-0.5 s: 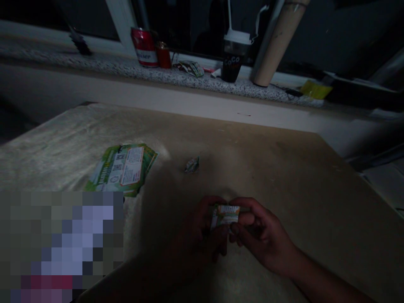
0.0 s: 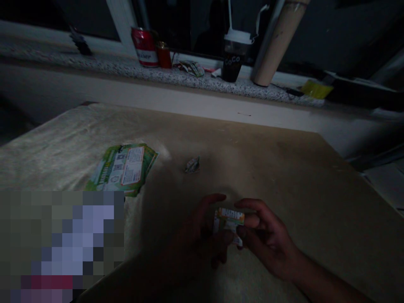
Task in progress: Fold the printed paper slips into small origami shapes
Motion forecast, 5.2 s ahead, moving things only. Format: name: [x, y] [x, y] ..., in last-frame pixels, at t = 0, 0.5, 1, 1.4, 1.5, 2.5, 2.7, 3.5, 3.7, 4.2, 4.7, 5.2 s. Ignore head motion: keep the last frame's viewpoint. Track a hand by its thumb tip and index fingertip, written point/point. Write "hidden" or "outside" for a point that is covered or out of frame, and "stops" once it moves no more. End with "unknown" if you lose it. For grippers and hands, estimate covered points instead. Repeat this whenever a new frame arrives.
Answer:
folded green and white printed paper slip: [229, 221] [229, 230] [226, 230] [228, 243] [227, 244] [228, 244] [229, 242] [230, 241] [228, 236] [230, 238] [228, 230] [230, 224]
left hand: [230, 228]/[224, 201] [226, 218]/[225, 231] [224, 220]/[222, 235] [227, 224]/[223, 244] [228, 225]/[222, 245] [230, 223]/[229, 215] [230, 223]/[227, 240] [228, 227]/[228, 241] [227, 224]/[228, 236] [226, 226]/[230, 235] [226, 221]/[231, 226] [228, 225]/[231, 222]
right hand: [237, 230]/[233, 211] [236, 220]/[237, 234] [233, 220]/[238, 240] [234, 230]/[246, 250] [234, 231]/[249, 254] [233, 231]/[250, 254] [234, 229]/[250, 250] [237, 226]/[255, 243] [236, 224]/[253, 243] [237, 226]/[250, 244] [233, 237]/[241, 250] [231, 237]/[241, 250]

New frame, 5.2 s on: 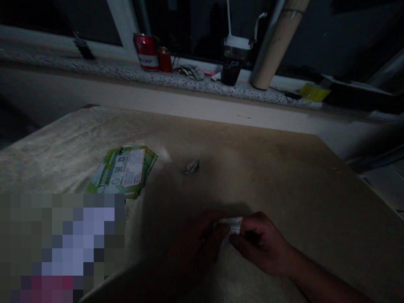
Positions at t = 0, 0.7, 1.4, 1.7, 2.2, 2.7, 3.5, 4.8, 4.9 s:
folded green and white printed paper slip: [230, 226] [228, 222] [231, 222] [229, 220] [231, 211] [232, 217] [232, 231] [231, 237] [232, 239]
left hand: [228, 226]/[231, 224] [230, 228]/[226, 212] [234, 235]/[233, 247] [232, 231]/[231, 244] [226, 222]/[222, 234] [226, 223]/[226, 229] [224, 219]/[219, 232] [225, 231]/[226, 234] [224, 230]/[225, 234]
right hand: [231, 239]/[241, 252] [228, 238]/[225, 253] [235, 240]/[244, 258] [234, 238]/[236, 255] [237, 227]/[239, 246] [237, 227]/[247, 248] [236, 228]/[247, 251] [232, 230]/[235, 237] [234, 231]/[237, 238]

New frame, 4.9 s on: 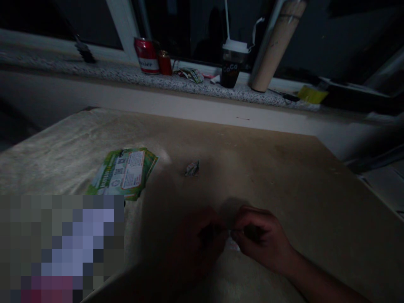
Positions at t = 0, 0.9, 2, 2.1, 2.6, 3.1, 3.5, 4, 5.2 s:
folded green and white printed paper slip: [231, 241] [233, 242] [231, 232] [233, 229] [229, 220] [230, 220] [230, 221] [237, 226] [233, 229]
left hand: [223, 232]/[224, 236] [224, 233]/[223, 239] [219, 223]/[218, 229] [222, 224]/[218, 232] [223, 220]/[224, 227] [227, 224]/[222, 231] [218, 209]/[221, 232] [228, 220]/[223, 226] [228, 241]/[224, 229]
right hand: [234, 232]/[237, 239] [233, 233]/[236, 239] [236, 223]/[241, 236] [236, 221]/[241, 236] [231, 225]/[234, 236] [232, 224]/[230, 227] [234, 221]/[237, 228] [233, 237]/[231, 223] [238, 250]/[231, 225]

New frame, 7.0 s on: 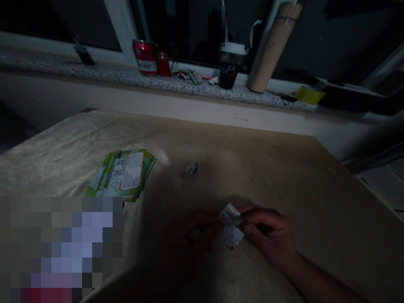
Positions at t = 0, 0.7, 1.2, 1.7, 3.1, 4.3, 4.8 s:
folded green and white printed paper slip: [231, 226] [234, 230] [235, 231] [235, 231] [234, 235] [234, 239] [234, 239]
left hand: [220, 225]/[222, 228] [224, 226]/[222, 236] [222, 231]/[221, 240] [222, 231]/[223, 235] [222, 229]/[221, 227] [231, 235]/[232, 240] [230, 235]/[231, 240]
right hand: [241, 227]/[238, 231] [240, 223]/[242, 238] [239, 223]/[243, 238] [237, 223]/[239, 231] [239, 223]/[244, 236] [236, 228]/[243, 241] [236, 229]/[244, 241]

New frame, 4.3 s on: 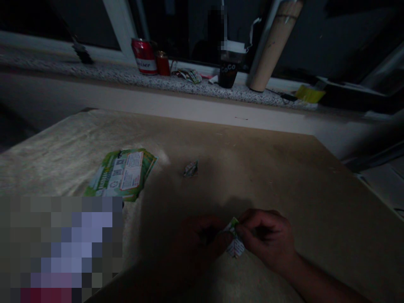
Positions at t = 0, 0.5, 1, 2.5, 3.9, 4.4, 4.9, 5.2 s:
folded green and white printed paper slip: [234, 238] [233, 238] [230, 232] [231, 231] [228, 231] [225, 229] stops
left hand: [231, 235]/[232, 240] [229, 234]/[231, 239] [226, 229]/[227, 237] [225, 232]/[224, 238] [225, 227]/[224, 234] [225, 223]/[222, 231] [221, 220]/[220, 228] [224, 221]/[223, 229]
right hand: [236, 228]/[242, 240] [236, 228]/[243, 241] [235, 235]/[236, 224] [230, 235]/[241, 249] [230, 233]/[237, 248] [235, 232]/[238, 246] [242, 223]/[240, 247] [238, 227]/[240, 248]

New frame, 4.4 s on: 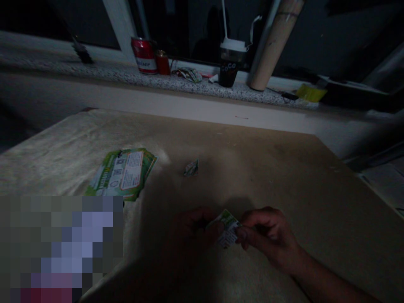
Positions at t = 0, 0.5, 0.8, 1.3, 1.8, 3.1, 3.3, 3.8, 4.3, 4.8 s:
folded green and white printed paper slip: [225, 228] [225, 225] [225, 227] [230, 229] [232, 230] [235, 231] [236, 230] [238, 229] stops
left hand: [225, 222]/[223, 230] [222, 219]/[221, 227] [225, 220]/[223, 228] [227, 224]/[226, 231] [229, 229]/[228, 235] [227, 234]/[228, 239] [229, 232]/[227, 237] [228, 231]/[226, 237] [226, 234]/[223, 240] [226, 231]/[221, 239]
right hand: [235, 231]/[239, 246] [243, 223]/[241, 247] [239, 226]/[240, 247] [235, 242]/[234, 245] [231, 236]/[235, 246] [235, 238]/[239, 248] [235, 235]/[239, 244] stops

